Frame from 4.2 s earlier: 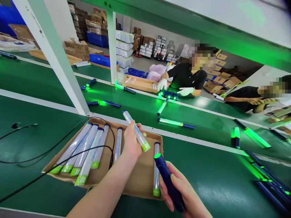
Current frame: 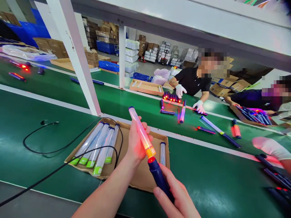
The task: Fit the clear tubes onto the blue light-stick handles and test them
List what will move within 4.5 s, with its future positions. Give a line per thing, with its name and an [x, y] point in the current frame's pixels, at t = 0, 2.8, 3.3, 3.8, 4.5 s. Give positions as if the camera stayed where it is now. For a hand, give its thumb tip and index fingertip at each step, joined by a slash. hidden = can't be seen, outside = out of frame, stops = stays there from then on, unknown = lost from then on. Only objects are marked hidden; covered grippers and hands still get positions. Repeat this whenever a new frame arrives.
clear tube with green collar: [142, 132] [157, 109] [250, 128] stops
blue light-stick handle: [161, 180] [175, 121] hidden hidden [273, 143]
clear tube with green collar: hidden hidden hidden [117, 138] [139, 130]
blue light-stick handle: hidden [119, 95] [127, 97] [141, 109] [161, 182]
right hand: [157, 188]/[155, 165] [165, 114]/[166, 114] [125, 97]/[128, 99] [140, 109]/[144, 105] [156, 169]/[151, 158]

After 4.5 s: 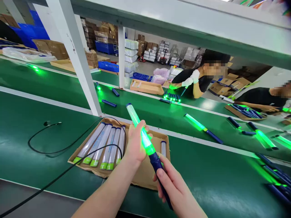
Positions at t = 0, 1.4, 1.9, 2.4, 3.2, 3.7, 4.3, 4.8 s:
clear tube with green collar: [140, 129] [153, 129] [167, 125] [219, 157] [212, 155] [221, 98] [232, 126] [232, 126]
blue light-stick handle: [162, 179] [176, 175] [230, 166] [264, 149] outside [210, 124] [220, 127] [243, 135]
clear tube with green collar: [121, 145] [121, 145] [121, 145] [121, 145] [121, 145] [121, 145] [117, 139] [125, 152]
blue light-stick handle: hidden [201, 115] [201, 115] [201, 115] [201, 115] [201, 115] [198, 116] [190, 138]
left hand: [148, 120]/[142, 125] [157, 114]/[156, 126] [171, 118]/[174, 129] [226, 161]/[215, 168] [211, 162]/[206, 161] [144, 131]/[140, 125] [118, 140]/[116, 138] [125, 145]/[131, 135]
right hand: [157, 166]/[152, 157] [163, 168]/[158, 156] [188, 162]/[180, 147] unknown

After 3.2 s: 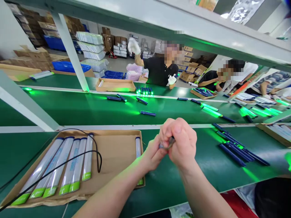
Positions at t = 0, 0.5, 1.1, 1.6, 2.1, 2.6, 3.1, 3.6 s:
clear tube with green collar: [164, 145] [156, 91] [167, 116] stops
blue light-stick handle: [172, 142] [170, 113] [168, 117] [165, 125] stops
clear tube with green collar: [88, 157] [88, 157] [84, 152] [88, 168] [105, 131] [107, 142] [97, 145] [84, 152]
blue light-stick handle: [148, 113] [148, 113] [157, 109] [118, 145] [108, 199] [122, 188] [120, 186] [121, 184]
left hand: [165, 151]/[166, 149] [113, 136]/[109, 131] [84, 156]/[83, 153] [92, 158]/[98, 145] [103, 115]/[109, 121] [105, 127]/[114, 126] [102, 128]/[110, 129] [96, 132]/[104, 134]
right hand: [175, 123]/[171, 138] [161, 113]/[163, 111] [159, 115]/[161, 114] [147, 137]/[148, 132] [142, 158]/[134, 158] [132, 176]/[132, 166] [128, 179]/[127, 167] [126, 183]/[126, 171]

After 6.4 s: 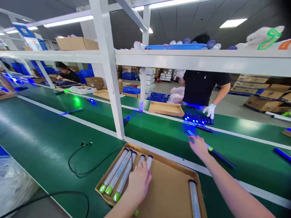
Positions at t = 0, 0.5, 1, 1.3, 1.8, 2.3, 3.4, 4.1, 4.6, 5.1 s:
blue light-stick handle: [223, 159] [251, 170] [251, 170] [251, 170] [251, 170] [251, 170] [251, 170] hidden hidden hidden
clear tube with green collar: [145, 180] [139, 174] [134, 168] [139, 160] [173, 169] [180, 173] [198, 179] [216, 191] [229, 201] [216, 179]
blue light-stick handle: [126, 121] [130, 122] [144, 128] [164, 163] outside outside outside hidden hidden hidden
clear tube with green collar: [140, 163] [140, 163] [140, 163] [140, 163] [140, 163] [140, 163] [140, 163] [140, 163] [140, 163] [134, 173]
right hand: [186, 140]/[187, 138] [127, 127]/[129, 126] [141, 128]/[144, 128] [162, 154]/[159, 152] outside outside outside unknown

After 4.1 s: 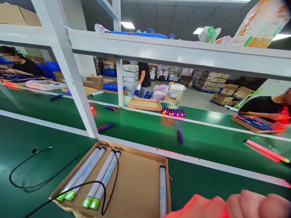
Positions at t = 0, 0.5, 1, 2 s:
clear tube with green collar: [167, 171] [179, 178] [171, 162] [159, 137]
clear tube with green collar: [106, 180] [106, 180] [105, 172] [123, 153]
blue light-stick handle: [106, 127] [106, 127] [106, 127] outside

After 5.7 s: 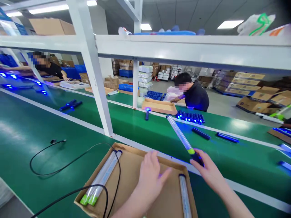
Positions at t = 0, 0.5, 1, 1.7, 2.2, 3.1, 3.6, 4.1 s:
clear tube with green collar: [181, 135] [273, 201] stops
blue light-stick handle: [200, 161] [176, 137] [176, 137] [176, 137] [176, 137] [176, 137] [176, 137] hidden
clear tube with green collar: hidden hidden hidden [142, 160] [147, 166] outside outside [194, 173]
blue light-stick handle: [147, 114] [146, 113] [138, 124] outside outside hidden hidden hidden
right hand: [189, 161]/[190, 154] [156, 122]/[158, 119] [157, 134]/[157, 134] outside outside outside/[229, 198] unknown

